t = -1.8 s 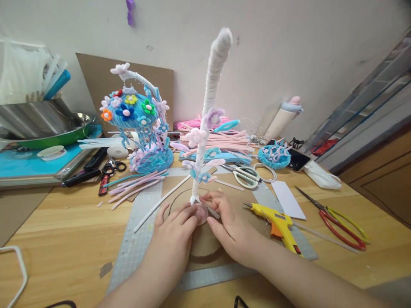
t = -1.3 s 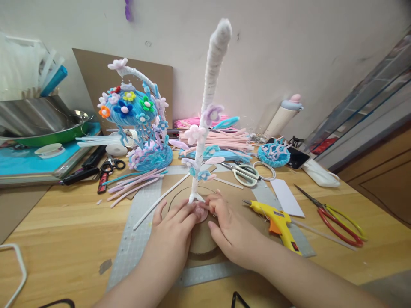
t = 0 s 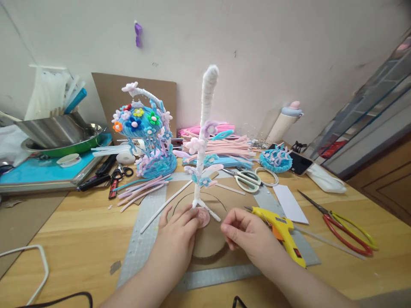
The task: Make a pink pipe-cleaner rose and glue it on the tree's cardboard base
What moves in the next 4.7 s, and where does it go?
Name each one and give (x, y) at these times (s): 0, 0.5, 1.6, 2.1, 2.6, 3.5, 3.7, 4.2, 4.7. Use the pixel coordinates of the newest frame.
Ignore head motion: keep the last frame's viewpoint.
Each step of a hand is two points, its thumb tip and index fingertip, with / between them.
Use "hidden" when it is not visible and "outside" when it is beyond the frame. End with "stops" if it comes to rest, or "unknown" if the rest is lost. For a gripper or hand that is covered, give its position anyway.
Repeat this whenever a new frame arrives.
left hand: (194, 225)/(209, 221) (195, 225)/(210, 221) (195, 225)/(209, 220) (195, 224)/(209, 220) (196, 224)/(210, 219) (195, 223)/(209, 220) (193, 224)/(209, 218) (192, 225)/(205, 221) (188, 228)/(188, 234)
right hand: (218, 221)/(224, 229) (211, 208)/(201, 206) (214, 208)/(212, 210) (207, 207)/(205, 211) (229, 233)/(239, 245) (274, 197)/(267, 180) (242, 230)/(225, 222) (217, 240)/(200, 218) (214, 240)/(198, 221)

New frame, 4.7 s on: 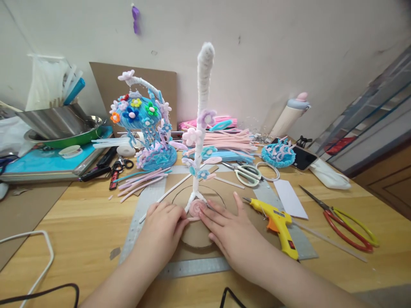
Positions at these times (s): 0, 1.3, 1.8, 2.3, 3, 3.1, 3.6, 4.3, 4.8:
yellow hot glue gun: (277, 217) (277, 217) (277, 217) (277, 217) (277, 217) (277, 217) (276, 218) (279, 215) (248, 212)
left hand: (185, 219)/(184, 225) (191, 205)/(192, 195) (191, 205)/(198, 196) (185, 207)/(190, 193) (193, 224)/(208, 208) (195, 226)/(209, 209) (193, 224)/(206, 209) (185, 221)/(187, 214) (190, 224)/(190, 205)
right hand: (210, 231)/(195, 213) (212, 228)/(196, 213) (212, 228)/(196, 212) (212, 229)/(195, 213) (213, 229)/(197, 211) (217, 228)/(200, 208) (277, 231)/(296, 251) (284, 230)/(278, 233) (241, 223)/(233, 222)

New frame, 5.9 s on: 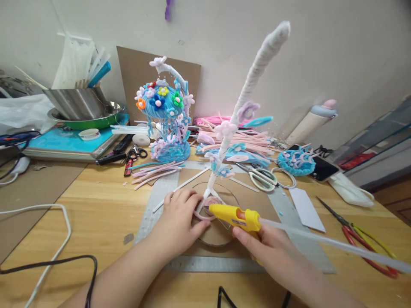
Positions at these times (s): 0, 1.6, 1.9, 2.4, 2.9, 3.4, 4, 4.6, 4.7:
yellow hot glue gun: (239, 218) (239, 234) (241, 230) (246, 223) (278, 213) (281, 212) stops
left hand: (206, 222)/(206, 203) (207, 218)/(209, 199) (207, 219)/(209, 199) (207, 219)/(208, 199) (204, 219)/(208, 200) (200, 220)/(198, 209) (198, 207)/(191, 211) (201, 200)/(201, 186) (201, 199)/(201, 185)
right hand: (233, 227)/(226, 224) (236, 242)/(243, 255) unknown

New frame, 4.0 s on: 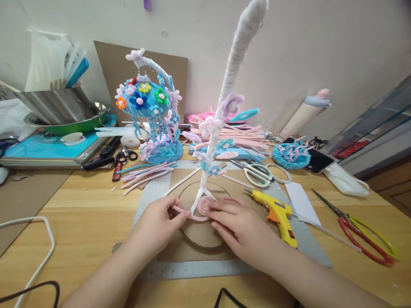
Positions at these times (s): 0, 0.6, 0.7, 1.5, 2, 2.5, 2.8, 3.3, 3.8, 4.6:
left hand: (189, 211)/(182, 215) (192, 203)/(192, 187) (193, 202)/(192, 187) (198, 200)/(199, 202) (198, 199)/(199, 202) (200, 200)/(202, 202) (200, 199)/(202, 202) (190, 196)/(193, 196) (195, 204)/(200, 203) (186, 204)/(199, 207)
right hand: (216, 221)/(201, 211) (208, 213)/(201, 213) stops

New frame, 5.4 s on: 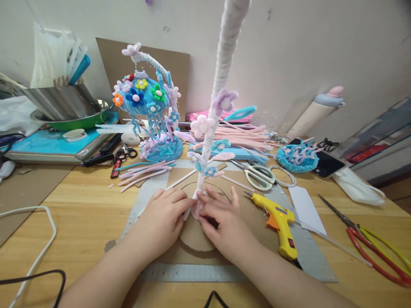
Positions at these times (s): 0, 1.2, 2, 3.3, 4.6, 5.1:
left hand: (178, 212)/(197, 207) (181, 210)/(194, 217) (197, 216)/(198, 221) (181, 220)/(196, 228) (181, 221)/(197, 221) (158, 302)/(181, 279)

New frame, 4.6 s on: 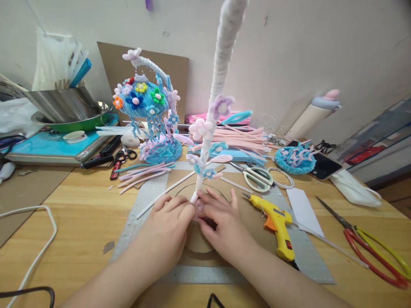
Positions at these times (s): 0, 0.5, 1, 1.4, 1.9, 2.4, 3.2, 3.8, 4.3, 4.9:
pink pipe-cleaner rose: (198, 208) (196, 211) (195, 215) (192, 224) (197, 224) stops
white pipe-cleaner tree on round cardboard base: (205, 151) (205, 151) (205, 151) (206, 158) (210, 161) (213, 161) stops
left hand: (179, 222)/(195, 223) (156, 303)/(179, 281) (156, 271)/(164, 248) (172, 235)/(177, 208) (188, 236)/(196, 220) (183, 235)/(194, 219) (182, 235)/(193, 218) (183, 234)/(192, 218) stops
right hand: (202, 219)/(195, 219) (202, 220)/(198, 224) (199, 221)/(195, 222) (199, 235)/(191, 234) (208, 233)/(191, 236) (205, 206)/(201, 204) (200, 208)/(203, 212) (202, 210)/(200, 211) (201, 214)/(198, 218) (204, 216)/(201, 219)

